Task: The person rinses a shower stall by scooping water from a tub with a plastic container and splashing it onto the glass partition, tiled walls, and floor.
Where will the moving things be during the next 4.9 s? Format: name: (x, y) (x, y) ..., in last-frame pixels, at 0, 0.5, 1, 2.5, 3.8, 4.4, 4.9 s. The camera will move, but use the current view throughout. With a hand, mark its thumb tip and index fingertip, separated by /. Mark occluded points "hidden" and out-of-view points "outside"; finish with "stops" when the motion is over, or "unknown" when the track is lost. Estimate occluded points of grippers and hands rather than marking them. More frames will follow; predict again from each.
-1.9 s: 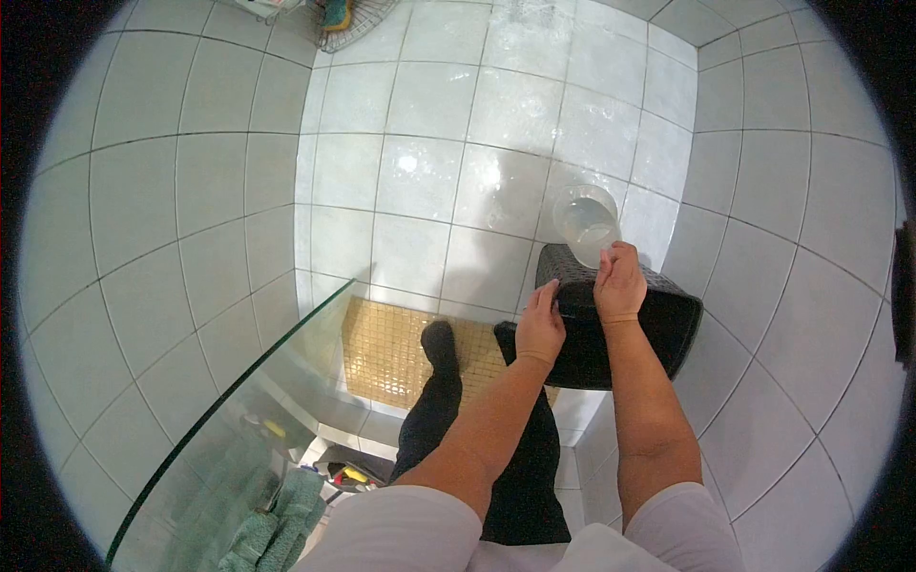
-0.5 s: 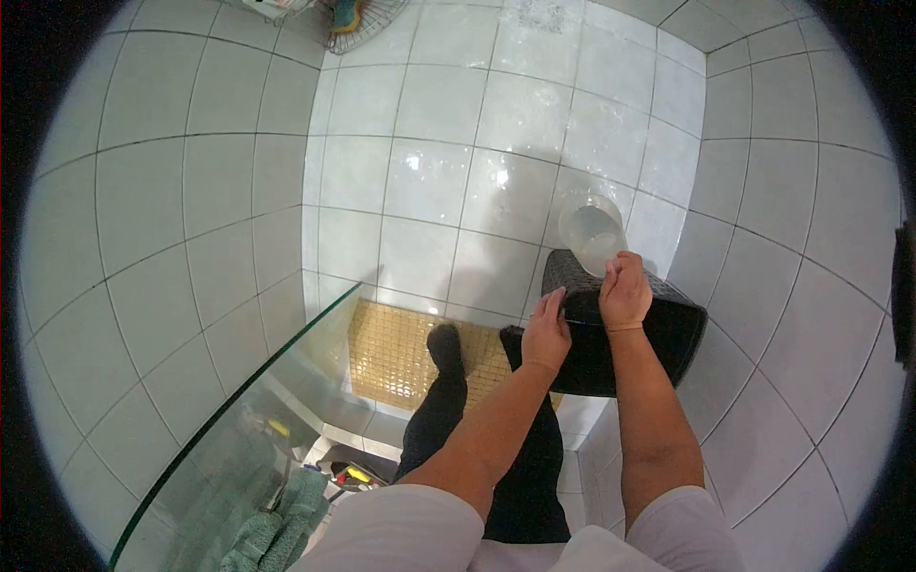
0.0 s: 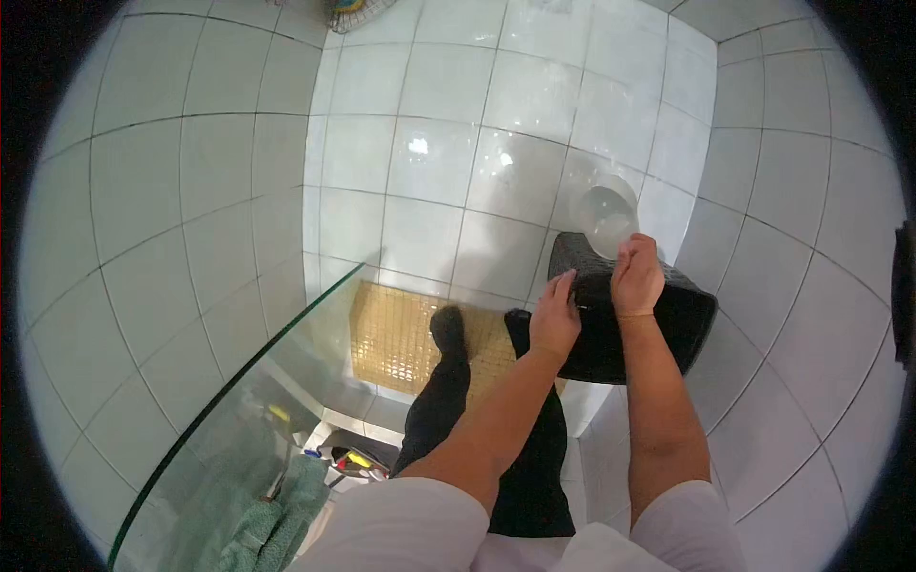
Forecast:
clear plastic measuring jug: (604, 216) (484, 233) (416, 285) (414, 180) (608, 296) (609, 330) (613, 330)
left hand: (569, 297)/(571, 270) (500, 280)/(497, 263) (415, 252)/(415, 250) (555, 288)/(534, 249) (578, 290)/(581, 268) stops
right hand: (628, 240)/(634, 240) (513, 293)/(517, 290) (428, 299)/(434, 295) (469, 207)/(473, 202) (592, 303)/(598, 292) (635, 348)/(640, 340) (636, 347)/(642, 341)

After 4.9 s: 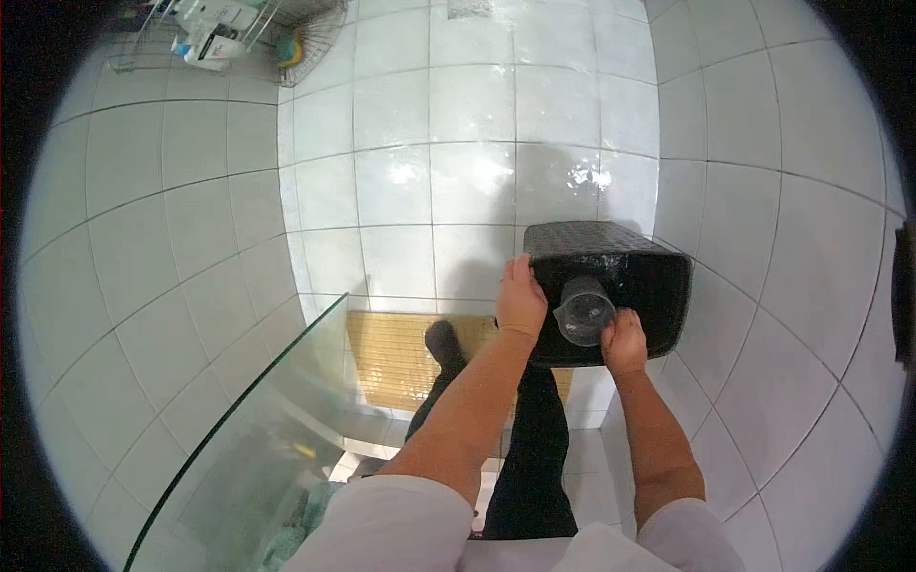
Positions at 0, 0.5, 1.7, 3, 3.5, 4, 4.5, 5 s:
clear plastic measuring jug: (584, 310) (585, 310) (656, 450) hidden hidden outside (632, 550) hidden
black woven-pattern plastic tub: (610, 295) (610, 294) (603, 340) stops
left hand: (530, 271)/(525, 253) (531, 270)/(526, 253) (240, 390)/(238, 367) (242, 524)/(251, 498) (100, 485)/(103, 457) (85, 381)/(101, 381) unknown
right hand: (611, 323)/(617, 316) (612, 321)/(618, 312) (700, 470)/(697, 460) unknown

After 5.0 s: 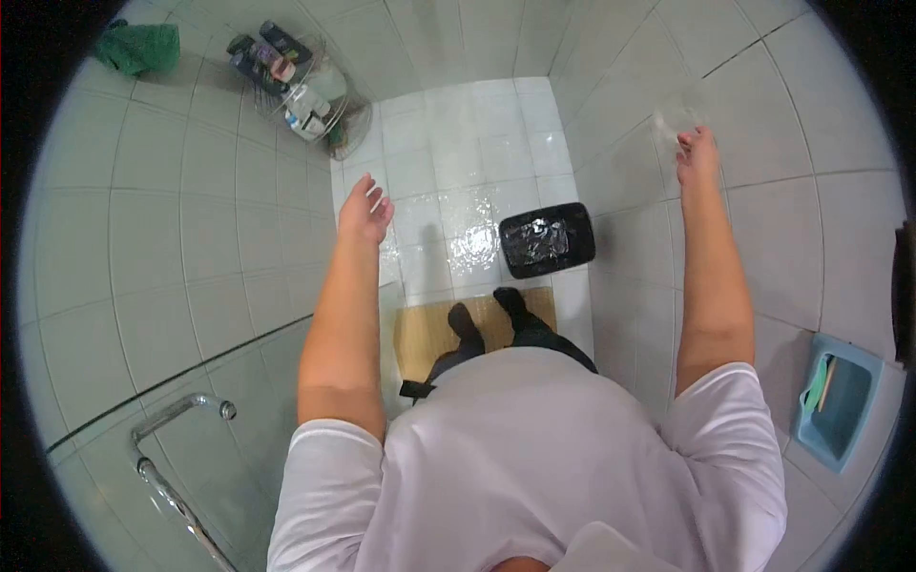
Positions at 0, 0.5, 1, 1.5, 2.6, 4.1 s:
clear plastic measuring jug: (678, 117) (628, 261) (614, 262) (615, 289) (580, 361) (577, 297)
black woven-pattern plastic tub: (547, 240) (547, 240) (547, 240) (547, 240) (547, 240) (479, 233)
left hand: (366, 173)/(373, 179) (366, 210)/(374, 214) (361, 251)/(366, 253) (341, 297)/(335, 287) (494, 250)/(471, 252) (407, 213)/(404, 207)
right hand: (695, 123)/(689, 124) (645, 269)/(639, 275) (629, 278)/(622, 279) (620, 311)/(617, 314) (576, 378)/(578, 376) (574, 307)/(577, 309)

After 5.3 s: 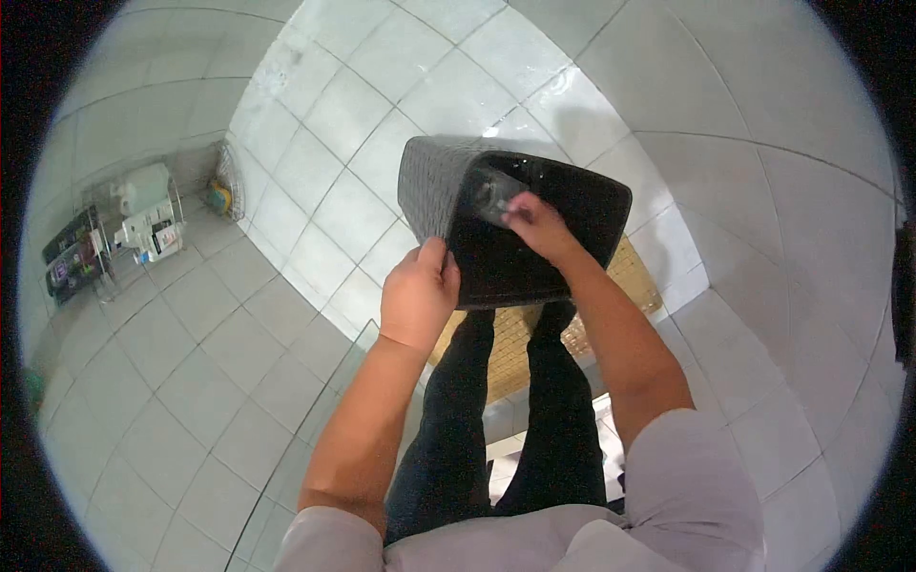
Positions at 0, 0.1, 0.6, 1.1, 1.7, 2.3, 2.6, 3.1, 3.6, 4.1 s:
clear plastic measuring jug: (495, 197) (508, 212) (704, 297) (615, 146) (648, 367) (724, 428) hidden hidden hidden hidden
black woven-pattern plastic tub: (512, 226) (512, 226) (482, 219) (492, 223) (510, 97) (524, 67) stops
left hand: (447, 256)/(438, 254) (450, 260)/(441, 258) (407, 257)/(400, 256) (414, 256)/(407, 241) (449, 162)/(444, 161) (333, 422)/(324, 401) (275, 427)/(274, 410) (134, 214)/(143, 156) (202, 171)/(221, 138) (243, 178)/(264, 148)
right hand: (505, 215)/(515, 208) (545, 240)/(553, 233) (712, 311)/(710, 313) (613, 166)/(627, 170) (654, 376)/(655, 380) (727, 455)/(733, 450) unknown

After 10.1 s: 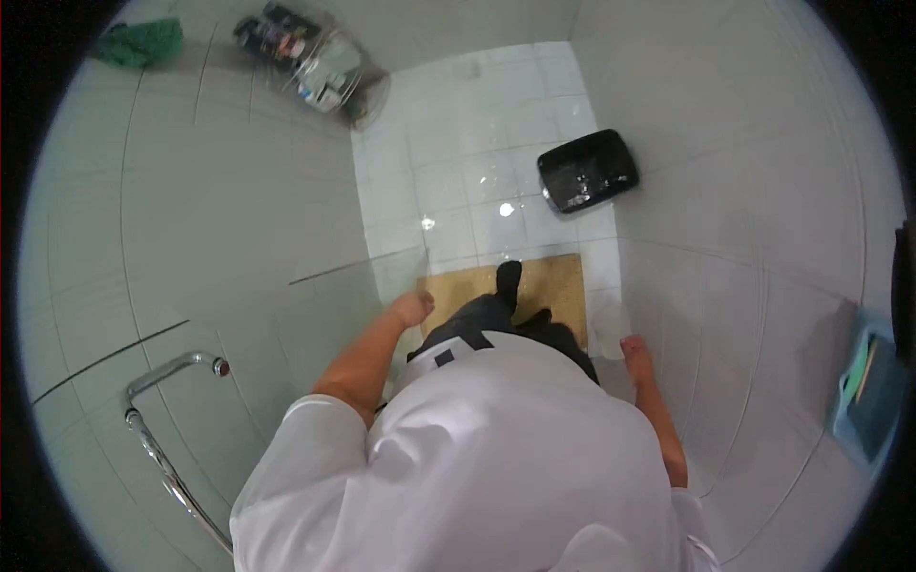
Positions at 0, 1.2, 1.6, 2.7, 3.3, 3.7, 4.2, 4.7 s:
clear plastic measuring jug: (610, 323) (574, 175) (578, 176) (528, 146) (501, 144) (493, 174) (485, 188) (462, 202)
left hand: (431, 309)/(428, 304) (276, 313)/(276, 295) (266, 353)/(265, 329) (216, 429)/(188, 448) (198, 447)/(187, 488) (203, 460)/(194, 479) (186, 437)/(169, 465) (183, 442)/(176, 474)
right hand: (622, 337)/(625, 340) (581, 178)/(585, 177) (572, 190)/(575, 188) (550, 150)/(547, 148) (522, 146)/(519, 141) (504, 180)/(505, 173) (501, 198)/(501, 199) (481, 203)/(489, 202)

